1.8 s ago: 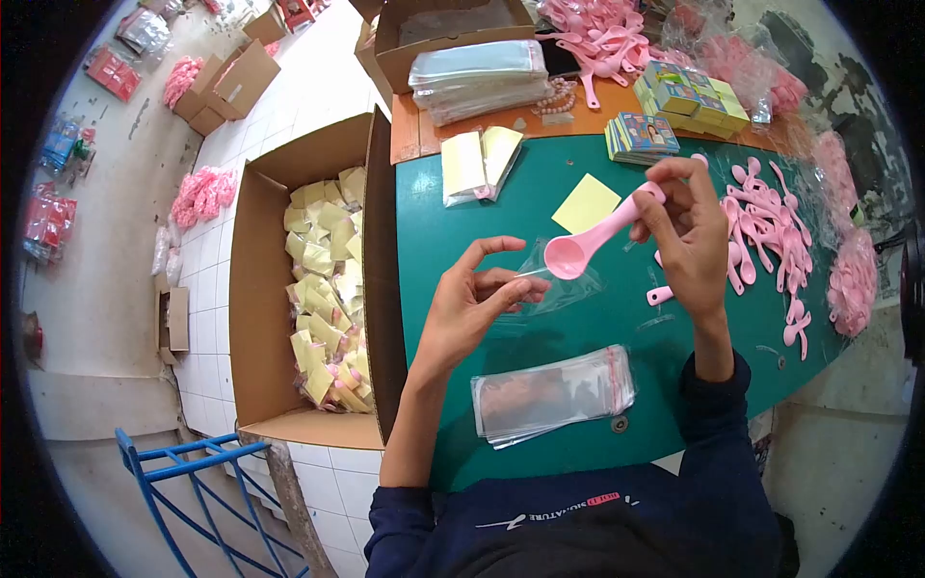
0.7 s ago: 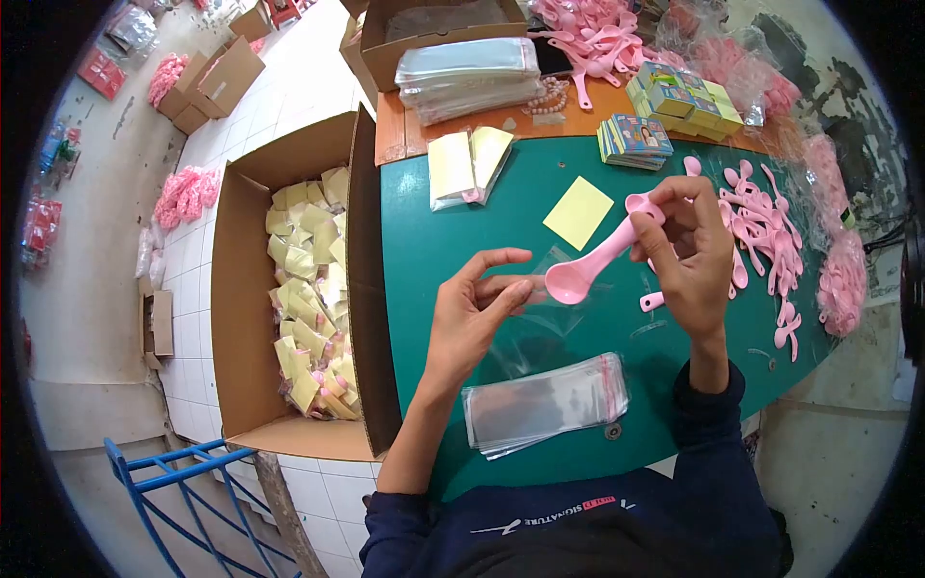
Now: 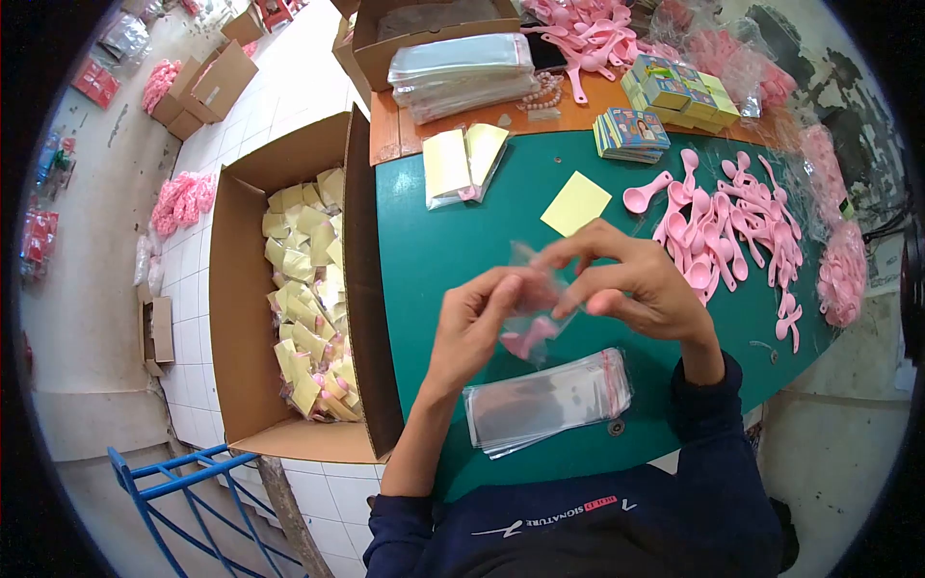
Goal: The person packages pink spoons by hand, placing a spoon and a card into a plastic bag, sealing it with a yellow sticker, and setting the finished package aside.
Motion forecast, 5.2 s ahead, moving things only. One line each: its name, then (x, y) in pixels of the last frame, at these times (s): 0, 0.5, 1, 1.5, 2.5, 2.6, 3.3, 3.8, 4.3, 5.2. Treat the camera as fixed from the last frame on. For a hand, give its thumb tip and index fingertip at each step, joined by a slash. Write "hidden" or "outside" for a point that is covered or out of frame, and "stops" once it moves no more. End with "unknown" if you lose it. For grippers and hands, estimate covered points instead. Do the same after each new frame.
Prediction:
pink plastic spoon: (529, 334) (481, 338) (491, 332) (523, 311) (535, 339) (541, 347) (542, 286) hidden hidden hidden
clear plastic bag: (532, 303) (482, 299) (498, 288) (532, 285) (560, 317) (560, 324) (560, 281) (543, 256) (540, 256) (535, 271)
printed card with yellow back: (575, 204) (561, 220) (544, 234) (599, 206) (587, 292) (574, 309) (547, 271) (543, 230) (540, 232) (533, 254)
left hand: (517, 278)/(543, 279) (468, 262)/(502, 265) (496, 262)/(518, 268) (514, 266)/(532, 269) (538, 292)/(546, 293) (558, 301)/(565, 286) (497, 282)/(499, 267) (513, 303)/(494, 265) (514, 314)/(507, 266) (517, 308)/(516, 278)
right hand: (579, 316)/(564, 298) (568, 248)/(572, 207) (571, 229)/(548, 212) (636, 190)/(625, 174) (616, 272)/(611, 256) (594, 307)/(602, 284) (582, 272)/(588, 272) (546, 314)/(542, 287) (532, 320)/(533, 306) (530, 355)/(538, 346)

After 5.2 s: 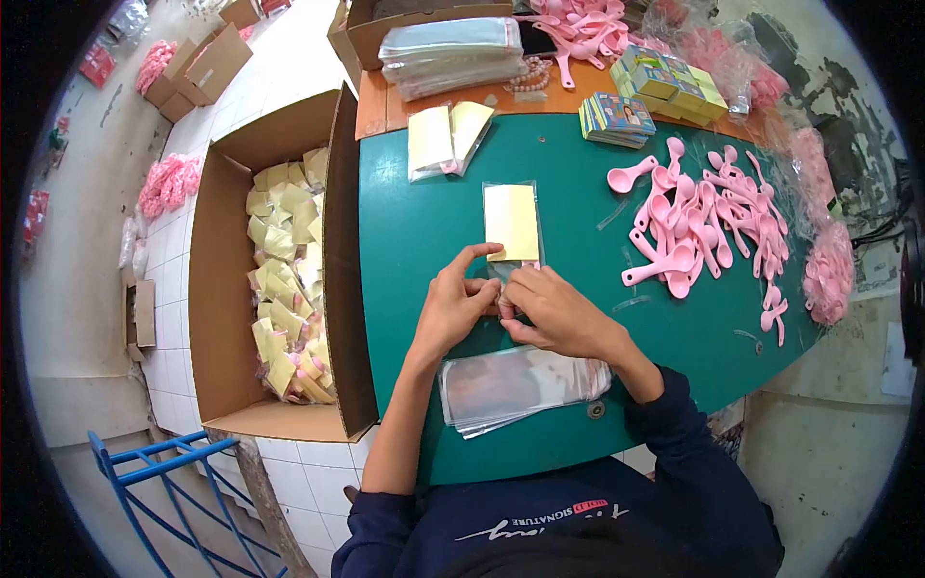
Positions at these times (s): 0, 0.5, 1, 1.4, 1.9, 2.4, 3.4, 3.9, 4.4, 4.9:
pink plastic spoon: hidden (525, 261) (536, 248) (535, 259) (533, 260) (518, 219) hidden hidden hidden hidden
clear plastic bag: (513, 238) (513, 239) (520, 241) (516, 228) (511, 228) (495, 189) (438, 132) stops
printed card with yellow back: (512, 223) (511, 219) (515, 212) (514, 221) (510, 222) (492, 181) (438, 125) stops
pink plastic spoon: (630, 175) (630, 175) (630, 175) (630, 175) (630, 175) (630, 175) (617, 322) (592, 246) (515, 215) (487, 268)
clear plastic bag: hidden hidden hidden hidden hidden hidden (542, 311) (528, 265) (532, 189) (503, 222)
left hand: (494, 281)/(495, 251) (492, 276)/(505, 269) (490, 268)/(498, 253) (497, 272)/(491, 265) (496, 260)/(483, 259) (482, 217)/(476, 185) (529, 307)/(521, 296) (525, 261)/(527, 234) (507, 164)/(537, 182) (502, 182)/(522, 212)
right hand: (506, 328)/(515, 318) (709, 200)/(710, 175) (548, 268)/(549, 254) (550, 266)/(552, 261) (545, 252)/(553, 249) (578, 218)/(562, 196) (638, 300)/(634, 288) (628, 221)/(645, 192) (603, 123)/(576, 120) (647, 108)/(653, 104)

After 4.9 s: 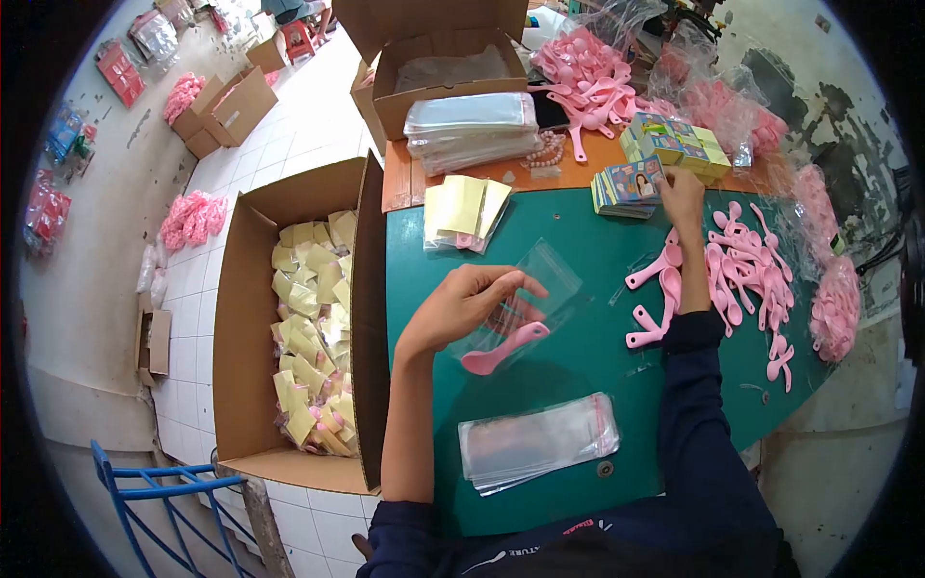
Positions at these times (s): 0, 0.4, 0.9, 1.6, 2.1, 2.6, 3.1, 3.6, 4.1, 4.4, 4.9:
pink plastic spoon: (506, 348) (502, 350) (507, 351) (522, 386) (513, 403) (528, 385) (553, 349) (547, 355) (541, 360) stops
clear plastic bag: (520, 306) (515, 319) (522, 311) (537, 354) (533, 376) (546, 364) (561, 336) (539, 316) (534, 332) (529, 336) (533, 340)
printed card with yellow back: (634, 181) (581, 259) (602, 247) (575, 321) (546, 366) (543, 358) (555, 329) (538, 301) (533, 322) stops
left hand: (520, 272)/(537, 296) (522, 274)/(536, 295) (527, 273)/(540, 296) (557, 309)/(558, 289) (558, 341)/(561, 306) (498, 357)/(484, 313) (497, 353)/(481, 311) (510, 370)/(489, 323) (519, 370)/(508, 327) (505, 361)/(511, 340) (512, 361)/(525, 356)
right hand: (654, 178)/(660, 172) (613, 242)/(609, 233) (631, 244)/(624, 233) (592, 300)/(585, 286) (567, 359)/(570, 337) (571, 360)/(579, 352) (588, 336)/(594, 327) (538, 386)/(537, 369) (526, 408)/(534, 397) (646, 382)/(650, 372) (550, 375)/(555, 344)

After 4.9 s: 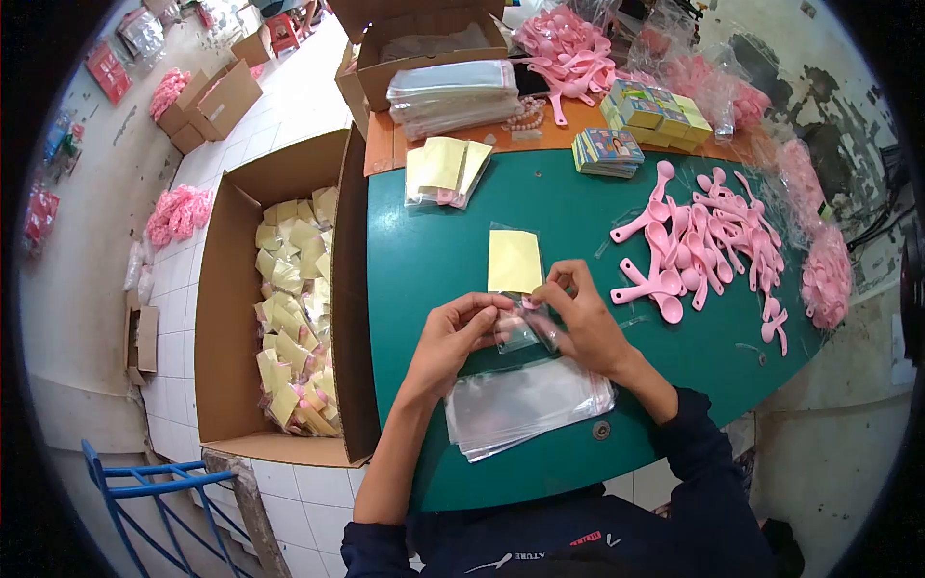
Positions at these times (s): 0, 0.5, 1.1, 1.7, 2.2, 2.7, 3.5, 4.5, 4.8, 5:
clear plastic bag: (517, 285) (515, 278) (514, 263) (513, 267) (466, 169) stops
printed card with yellow back: (515, 262) (513, 255) (512, 258) (512, 262) (466, 164) stops
pink plastic spoon: (640, 223) (640, 223) (640, 223) (640, 223) (636, 228) (627, 230) (598, 285) (588, 289) (580, 303) (575, 308)
clear plastic bag: hidden hidden hidden hidden (542, 396) (539, 384) (529, 344) (534, 351) (539, 331) (541, 337)
left hand: (496, 306)/(510, 303) (499, 313)/(508, 299) (504, 304)/(492, 306) (501, 305)/(493, 280) (551, 362)/(546, 336) (550, 364)/(546, 346) (528, 330)/(524, 314) (535, 329)/(540, 307) (538, 321)/(545, 302) (541, 323)/(548, 318)
right hand: (537, 325)/(540, 289) (544, 304)/(539, 291) (542, 296)/(545, 297) (542, 297)/(538, 273) (625, 246)/(612, 231) (663, 229)/(667, 229) (640, 253)/(642, 239) (630, 262)/(634, 246) (611, 271)/(617, 254) (608, 274)/(611, 261)

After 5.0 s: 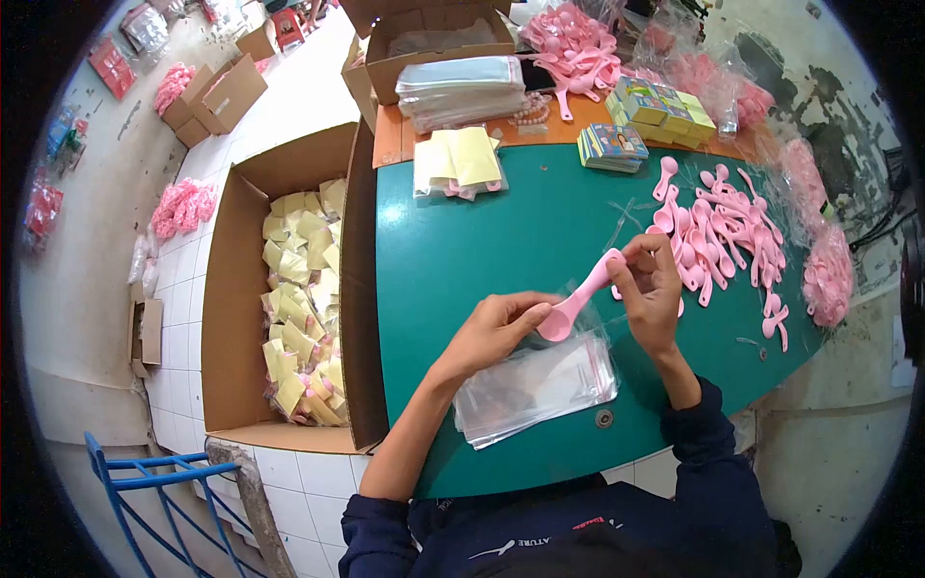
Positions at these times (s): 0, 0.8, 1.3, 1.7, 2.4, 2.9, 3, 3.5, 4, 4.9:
pink plastic spoon: (580, 296) (486, 304) (511, 277) (497, 273) (534, 276) (525, 239) (523, 240) (515, 245) (559, 249) hidden
clear plastic bag: (546, 325) (507, 281) (529, 252) (514, 252) (548, 256) (539, 218) (539, 219) (539, 220) (570, 229) (521, 267)
printed card with yellow back: hidden (597, 142) (579, 209) (583, 214) (555, 243) (542, 209) (539, 210) (536, 214) (559, 218) (518, 245)
left hand: (547, 311)/(553, 307) (513, 238)/(533, 245) (537, 207)/(550, 211) (527, 223)/(531, 222) (533, 257)/(530, 210) (500, 238)/(497, 194) (494, 237)/(490, 201) (486, 237)/(483, 212) (510, 247)/(508, 189) (500, 309)/(490, 271)
right hand: (612, 264)/(615, 251) (626, 139)/(623, 127) (612, 202)/(606, 191) (614, 201)/(609, 190) (583, 231)/(593, 230) (605, 178)/(596, 183) (602, 182)/(597, 183) (634, 177)/(630, 170) (592, 224)/(591, 214) (530, 335)/(529, 312)

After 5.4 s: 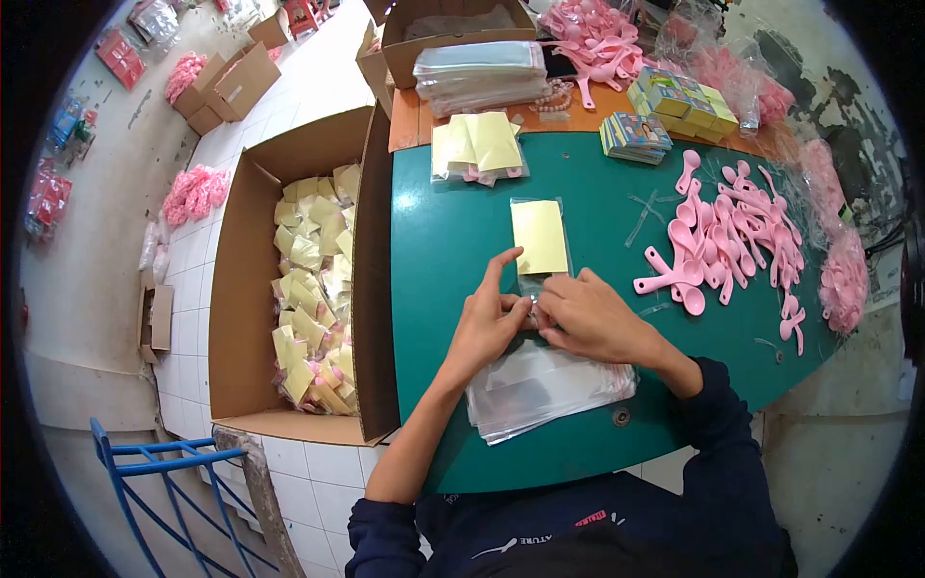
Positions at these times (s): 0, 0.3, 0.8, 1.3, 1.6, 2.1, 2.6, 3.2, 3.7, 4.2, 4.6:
pink plastic spoon: hidden (553, 282) (563, 282) (563, 291) (558, 290) (558, 288) (541, 230) (545, 242) (545, 242) hidden hidden
clear plastic bag: (542, 257) (538, 262) (546, 265) (542, 259) (534, 256) (534, 252) (517, 204) (519, 215) stops
printed card with yellow back: (539, 237) (537, 239) (542, 248) (540, 250) (532, 249) (532, 246) (514, 196) (514, 209) stops
pink plastic spoon: (669, 279) (669, 279) (669, 279) (669, 279) (669, 279) (669, 279) (669, 279) (657, 293) (653, 201) (625, 214) (578, 248)
clear plastic bag: (555, 321) (555, 321) (555, 321) (555, 321) (555, 321) (555, 321) (555, 321) (555, 321) (539, 316) (560, 289) (559, 276)
left hand: (526, 296)/(516, 254) (520, 297)/(531, 276) (534, 311)/(537, 286) (535, 302)/(527, 297) (529, 292)/(520, 298) (524, 292)/(514, 283) (502, 231)/(493, 199) outside (572, 298)/(568, 276) (563, 260)/(557, 241) (561, 251)/(575, 251)
right hand: (543, 330)/(550, 320) (701, 199)/(693, 192) (576, 302)/(579, 285) (579, 289)/(577, 289) (573, 280)/(573, 278) (572, 276)/(569, 264) (622, 250)/(612, 222) (651, 298)/(650, 282) (672, 180)/(664, 177) (652, 167)/(666, 156) (602, 214)/(608, 207)

